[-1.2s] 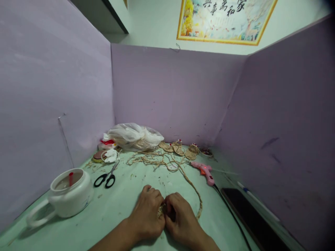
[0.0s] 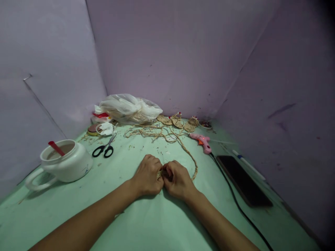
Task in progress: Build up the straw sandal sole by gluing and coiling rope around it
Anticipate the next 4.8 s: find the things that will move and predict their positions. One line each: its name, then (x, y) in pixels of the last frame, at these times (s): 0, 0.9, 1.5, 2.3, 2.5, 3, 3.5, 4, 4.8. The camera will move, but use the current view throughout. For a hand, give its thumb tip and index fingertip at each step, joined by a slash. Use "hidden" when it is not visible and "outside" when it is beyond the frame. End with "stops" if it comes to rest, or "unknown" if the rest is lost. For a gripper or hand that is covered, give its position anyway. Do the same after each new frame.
coiled straw sandal sole: (160, 174) (167, 174) (170, 178) (158, 161) (153, 160) stops
braided straw rope: (192, 158) (201, 160) (182, 144) stops
pink hot glue gun: (202, 140) (202, 140) (202, 140) (206, 131) (210, 138) (201, 153) (199, 153) (199, 153) (197, 155)
left hand: (159, 178)/(162, 176) (164, 178)/(163, 167) (161, 180)/(164, 176) (157, 168)/(155, 167) (154, 165)/(152, 162) stops
right hand: (167, 178)/(169, 178) (200, 160)/(197, 158) (212, 159)/(211, 157) (200, 139)/(199, 138) (205, 151)/(202, 149) (199, 164)/(200, 166) (197, 162)/(195, 167) (196, 162)/(194, 167) (196, 165)/(196, 170)

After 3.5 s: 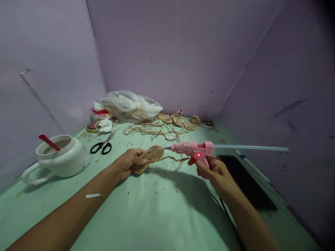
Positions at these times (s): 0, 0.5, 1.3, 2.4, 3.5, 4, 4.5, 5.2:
pink hot glue gun: (197, 151) (196, 151) (194, 153) (190, 156) (199, 152) stops
right hand: (195, 161)/(193, 165) (194, 161)/(192, 166) (193, 163)/(194, 169) (190, 167)/(192, 172) (196, 162)/(194, 166) (197, 163)/(196, 168) (196, 164)/(197, 171) (197, 164)/(199, 171)

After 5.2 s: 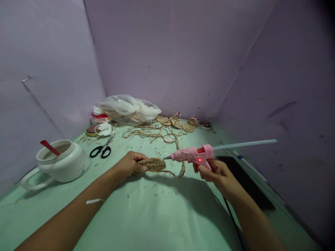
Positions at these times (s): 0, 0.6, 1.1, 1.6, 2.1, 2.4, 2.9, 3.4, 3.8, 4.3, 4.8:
coiled straw sandal sole: (151, 165) (152, 167) (153, 167) (153, 167) (153, 168) (154, 169) (150, 171) (146, 173) (150, 174) stops
braided straw rope: (183, 170) (183, 170) (183, 170) (183, 170) (183, 170) (183, 170) (183, 170) (183, 170) (180, 157) stops
pink hot glue gun: (197, 155) (197, 157) (196, 157) (196, 160) (194, 160) (193, 161) (202, 136) (195, 143) (201, 144) stops
left hand: (148, 171)/(151, 167) (148, 172)/(152, 169) (147, 173)/(152, 171) (144, 172)/(152, 171) (144, 174)/(152, 173) (144, 174)/(152, 174) (142, 175)/(149, 173) (142, 176)/(145, 172) (150, 181)/(151, 172) (150, 180)/(153, 175) (151, 180)/(153, 176)
right hand: (195, 166)/(197, 172) (196, 167)/(199, 173) (195, 170)/(200, 174) (194, 170)/(201, 176) (192, 170)/(202, 177) (192, 170)/(200, 177) (200, 143)/(201, 149) (189, 146)/(189, 144) (162, 181)/(164, 178) (165, 177)/(165, 179) (167, 173)/(163, 174)

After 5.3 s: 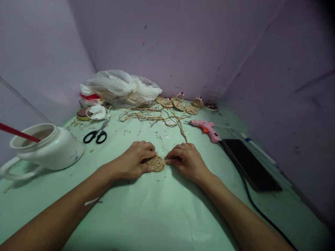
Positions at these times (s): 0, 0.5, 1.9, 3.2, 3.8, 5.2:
coiled straw sandal sole: (154, 164) (155, 163) (154, 157) (155, 156) (154, 155) (155, 153)
braided straw rope: (186, 140) (185, 138) (183, 143) (180, 140) (179, 143) (177, 141)
left hand: (154, 169)/(156, 164) (156, 168)/(156, 164) (157, 159)/(151, 152) (156, 160)/(155, 155) (152, 170)/(146, 171) (165, 165)/(149, 161)
right hand: (167, 162)/(166, 159) (169, 159)/(167, 160) (166, 171)/(166, 169) (165, 163)/(166, 162) (162, 169)/(166, 166) (165, 164)/(165, 159)

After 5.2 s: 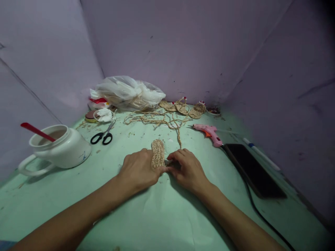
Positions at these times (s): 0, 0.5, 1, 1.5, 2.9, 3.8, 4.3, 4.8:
coiled straw sandal sole: (158, 155) (161, 155) (161, 163) (161, 163) (157, 164) (158, 144) (150, 139) (147, 138)
braided straw rope: (180, 144) (174, 161) (178, 137) (179, 139) (179, 139) (177, 136) stops
pink hot glue gun: (209, 131) (209, 131) (209, 131) (209, 131) (209, 131) (209, 131) (207, 130) (201, 127)
left hand: (168, 167)/(152, 163) (164, 166)/(153, 158) (159, 167)/(160, 163) (161, 167)/(163, 164) (154, 152)/(156, 151) (157, 149)/(154, 141) (150, 144)/(148, 135) (148, 142)/(146, 135)
right hand: (168, 166)/(168, 162) (175, 152)/(169, 149) (166, 169)/(163, 160) (167, 166)/(163, 163) (168, 162)/(162, 164) (193, 139)/(192, 129) (207, 128)/(209, 127) (194, 138)/(191, 137)

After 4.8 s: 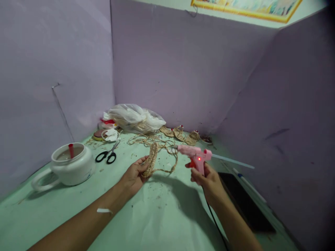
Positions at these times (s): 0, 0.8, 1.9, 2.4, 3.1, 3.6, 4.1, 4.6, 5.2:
pink hot glue gun: (197, 155) (185, 173) (183, 176) (186, 174) (184, 175) (189, 171) stops
right hand: (192, 165)/(189, 163) (183, 184)/(181, 180) (184, 186)/(183, 188) (185, 185)/(184, 186) (185, 185)/(184, 187) (185, 181)/(182, 179) (187, 180)/(182, 175) (187, 181)/(184, 179) (188, 180)/(186, 178)

